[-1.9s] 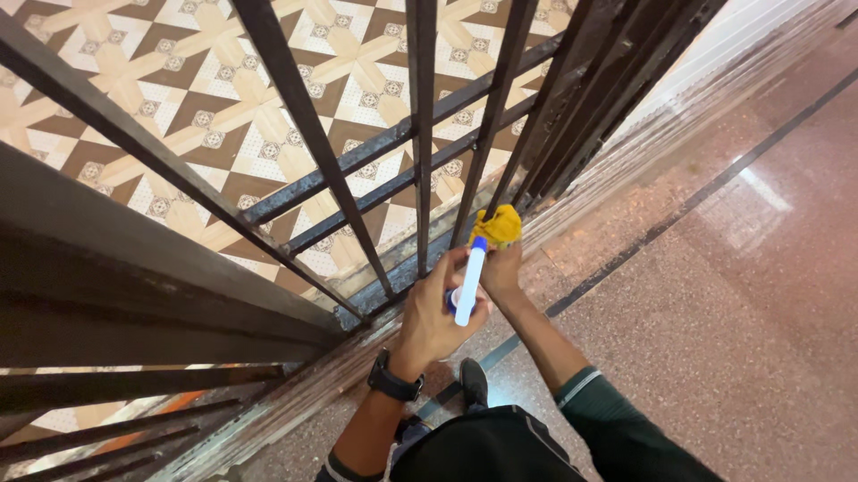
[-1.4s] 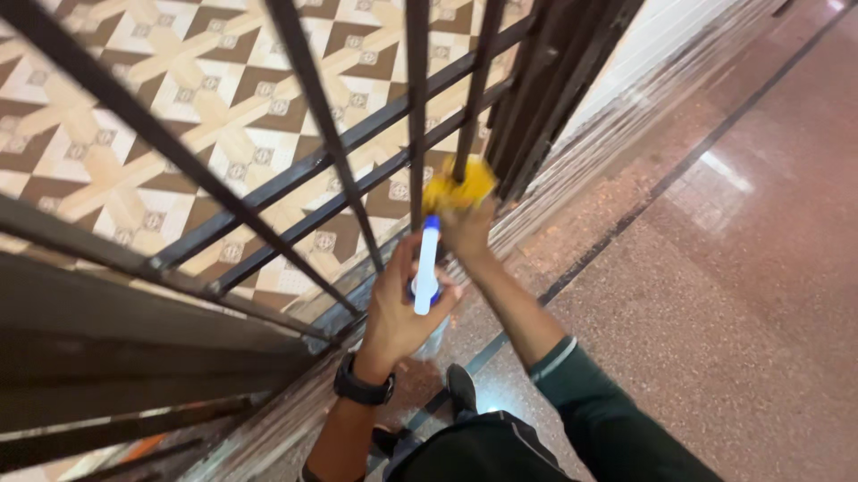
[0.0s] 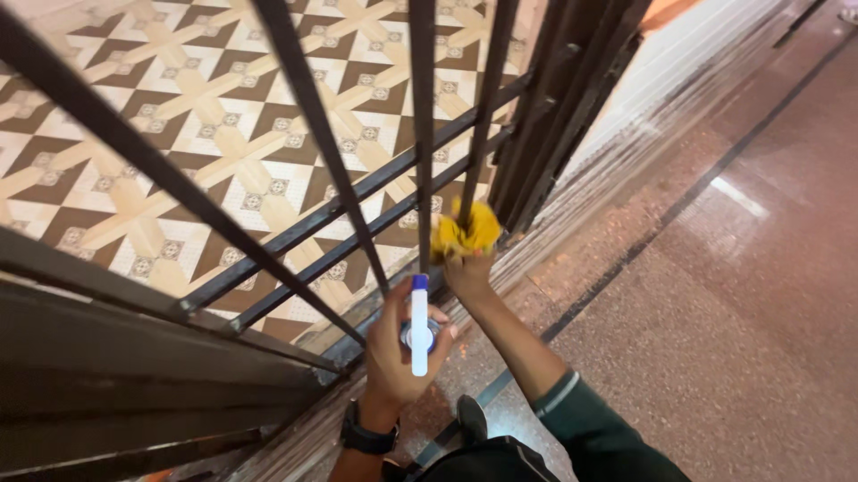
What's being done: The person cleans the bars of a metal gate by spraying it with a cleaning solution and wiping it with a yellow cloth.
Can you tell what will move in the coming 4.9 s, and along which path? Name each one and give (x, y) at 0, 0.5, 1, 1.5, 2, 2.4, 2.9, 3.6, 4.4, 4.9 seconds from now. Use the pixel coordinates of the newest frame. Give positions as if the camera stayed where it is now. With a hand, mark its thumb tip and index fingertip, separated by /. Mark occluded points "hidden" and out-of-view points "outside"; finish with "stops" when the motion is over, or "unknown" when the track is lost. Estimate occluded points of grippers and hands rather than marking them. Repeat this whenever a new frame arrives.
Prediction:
yellow cloth: (465, 232) (555, 146) (501, 205) (516, 190) (514, 203) (488, 198) (522, 158) (499, 149) (440, 228) (462, 157)
spray bottle with white and blue nozzle: (420, 332) (440, 337) (437, 344) (444, 346) (432, 343) (425, 347) (419, 339) (404, 362) (392, 372) (396, 374)
left hand: (450, 326)/(417, 273) (464, 339)/(433, 286) (460, 344)/(428, 294) (469, 346)/(436, 296) (457, 342)/(423, 297) (452, 342)/(415, 298) (444, 336)/(409, 292) (431, 351)/(391, 302) (421, 358)/(378, 315) (421, 365)/(380, 318)
right hand: (456, 240)/(457, 226) (513, 157)/(528, 136) (485, 216)/(480, 206) (495, 181)/(493, 174) (493, 213)/(492, 199) (445, 220)/(469, 182) (505, 174)/(517, 140) (447, 183)/(457, 173) (408, 228)/(410, 210) (413, 174)/(420, 154)

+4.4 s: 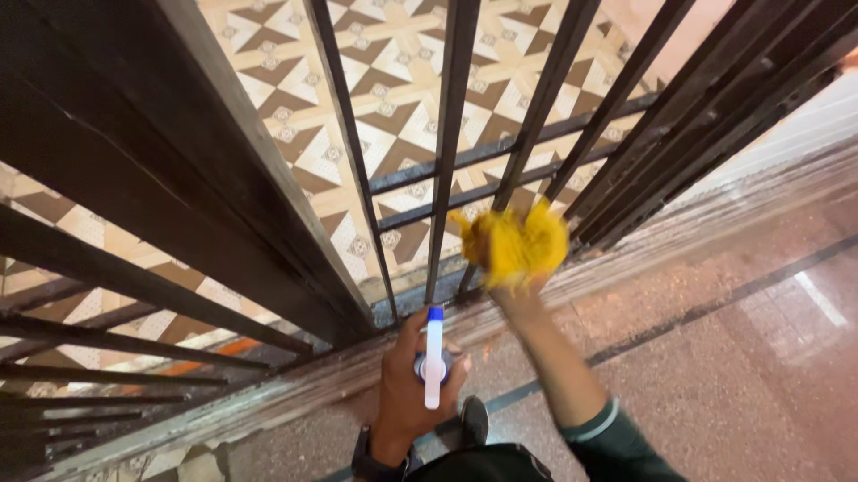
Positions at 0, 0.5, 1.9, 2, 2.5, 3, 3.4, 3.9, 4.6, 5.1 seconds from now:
yellow cloth: (516, 245) (562, 184) (650, 119) (651, 105) (470, 307) (492, 256) (476, 301) (480, 283) (465, 283) (473, 262)
left hand: (463, 361)/(435, 307) (462, 368)/(436, 310) (464, 364)/(433, 308) (464, 364)/(432, 307) (459, 357)/(428, 303) (459, 359)/(429, 303) (459, 357)/(425, 304) (461, 361)/(426, 307) (452, 357)/(417, 313) (472, 358)/(429, 313)
right hand: (486, 236)/(493, 220) (509, 186)/(522, 171) (489, 207)/(505, 192) (487, 195)/(504, 181) (450, 312)/(459, 299) (471, 277)/(476, 249) (465, 315)/(459, 299) (443, 304)/(444, 288) (439, 283)/(438, 270) (443, 266)/(441, 257)

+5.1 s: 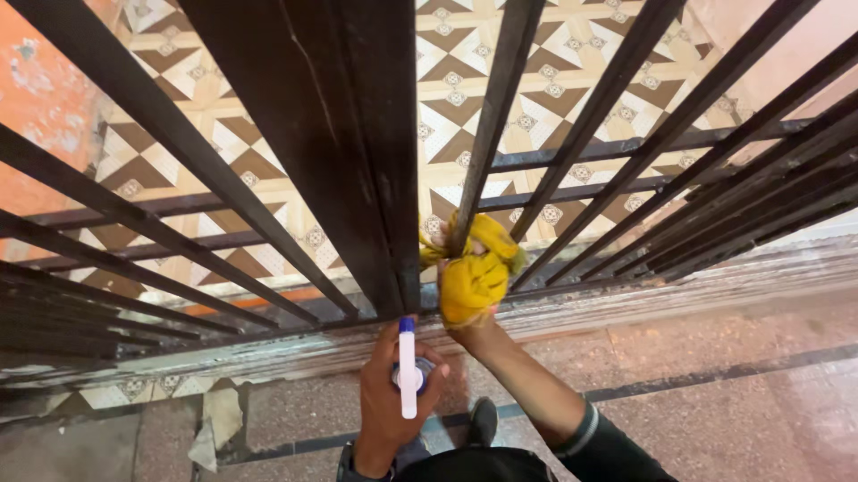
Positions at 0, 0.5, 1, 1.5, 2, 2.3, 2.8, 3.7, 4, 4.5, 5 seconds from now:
yellow cloth: (475, 269) (469, 299) (482, 278) (463, 295) (403, 311) (444, 313) (418, 337) (426, 329) (463, 307) (415, 309) (426, 329)
spray bottle with white and blue nozzle: (410, 374) (414, 383) (350, 375) (337, 377) (325, 379) (318, 374) (318, 374) (322, 370) (323, 370) (317, 367) (312, 369)
left hand: (443, 370)/(408, 315) (451, 377)/(417, 322) (386, 374)/(365, 314) (369, 387)/(354, 326) (364, 385)/(353, 323) (356, 378)/(339, 318) (356, 378)/(338, 317) (359, 372)/(346, 314) (363, 376)/(349, 314) (355, 370)/(334, 310) (350, 369)/(328, 311)
right hand: (443, 267)/(442, 257) (451, 322)/(446, 307) (432, 289)/(441, 266) (421, 293)/(439, 273) (383, 289)/(412, 259) (399, 309)/(423, 279) (377, 328)/(400, 301) (395, 322)/(417, 303) (427, 290)/(451, 269) (391, 287)/(411, 264) (405, 297)/(415, 299)

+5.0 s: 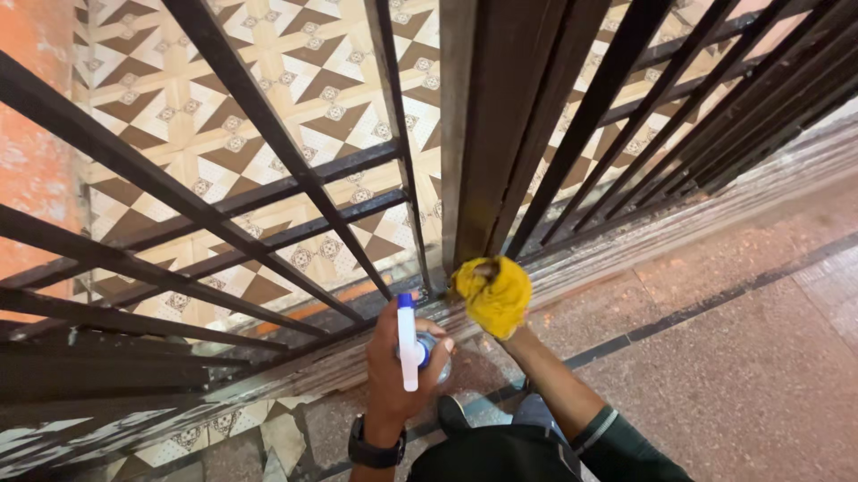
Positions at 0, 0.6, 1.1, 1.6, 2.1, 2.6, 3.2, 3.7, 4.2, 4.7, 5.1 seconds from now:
yellow cloth: (493, 293) (563, 207) (496, 311) (522, 296) (521, 296) (461, 287) (465, 296) (487, 322) (459, 290) (466, 303) (492, 308)
right hand: (465, 269)/(474, 269) (490, 212)/(511, 188) (468, 289)/(471, 280) (510, 264)/(504, 266) (490, 291)/(494, 274) (436, 292)/(434, 272) (437, 306)/(433, 284) (460, 329)/(460, 325) (430, 300)/(431, 293) (432, 326)/(428, 304) (472, 316)/(471, 312)

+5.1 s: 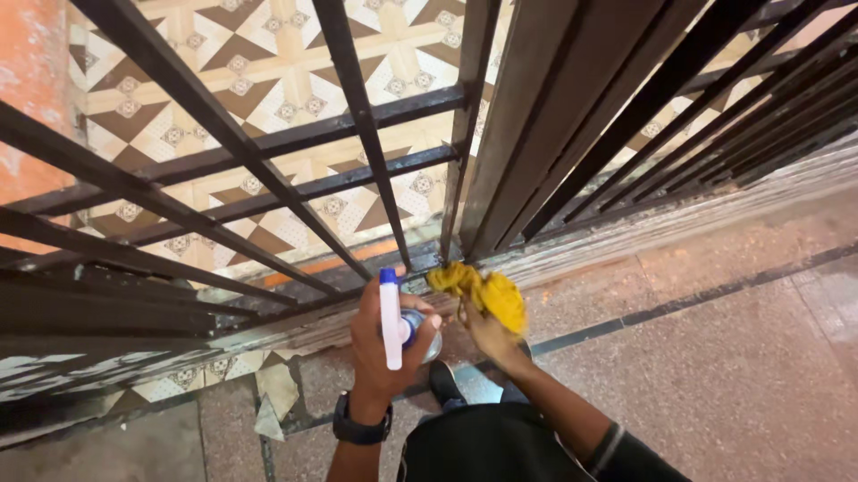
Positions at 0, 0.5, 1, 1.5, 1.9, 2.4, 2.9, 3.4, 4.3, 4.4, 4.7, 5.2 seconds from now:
yellow cloth: (488, 295) (469, 266) (476, 259) (489, 296) (458, 279) (458, 273) (415, 263) (426, 268) (395, 287) (390, 287) (387, 279) (401, 268)
spray bottle with white and blue nozzle: (398, 327) (393, 324) (396, 328) (399, 324) (396, 329) (389, 339) (394, 352) (385, 354) (286, 352) (284, 349) (298, 349) (336, 375)
left hand: (433, 316)/(402, 269) (430, 314)/(397, 265) (430, 317)/(395, 272) (436, 313)/(402, 266) (431, 313)/(393, 267) (425, 322)/(384, 275) (429, 334)/(378, 293) (421, 330)/(367, 292) (323, 348)/(295, 290) (324, 346)/(294, 289) (339, 345)/(303, 288) (372, 362)/(336, 315)
right hand: (467, 300)/(466, 297) (430, 266)/(435, 244) (435, 272)/(434, 255) (466, 311)/(463, 319) (428, 310)/(427, 288) (433, 307)/(434, 302) (407, 315)/(407, 309) (401, 306)/(388, 271) (355, 298)/(352, 287) (352, 298)/(348, 285) (343, 297)/(345, 288) (369, 286)/(366, 272)

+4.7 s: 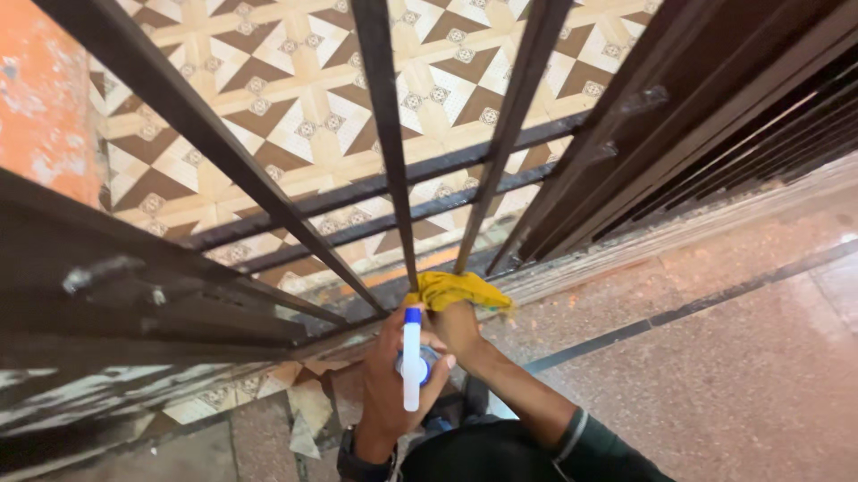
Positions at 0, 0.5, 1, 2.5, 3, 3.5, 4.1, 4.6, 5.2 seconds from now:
yellow cloth: (460, 291) (480, 280) (541, 270) (524, 264) (615, 203) (555, 227) (531, 256) (552, 232) (610, 189)
spray bottle with white and blue nozzle: (413, 363) (449, 386) (445, 361) (442, 362) (451, 359) (457, 356) (463, 354) (476, 352) (475, 360)
left hand: (449, 358)/(413, 304) (480, 373)/(444, 328) (476, 354)/(444, 301) (473, 356)/(440, 302) (479, 354)/(448, 301) (486, 353)/(455, 300) (493, 349)/(464, 295) (505, 349)/(477, 291) (506, 357)/(477, 297)
right hand: (419, 309)/(420, 301) (451, 298)/(447, 284) (488, 279)/(490, 253) (483, 265)/(476, 250) (550, 204)/(545, 184) (532, 222)/(520, 204) (509, 251)/(499, 241) (505, 232)/(507, 216) (549, 177)/(552, 172)

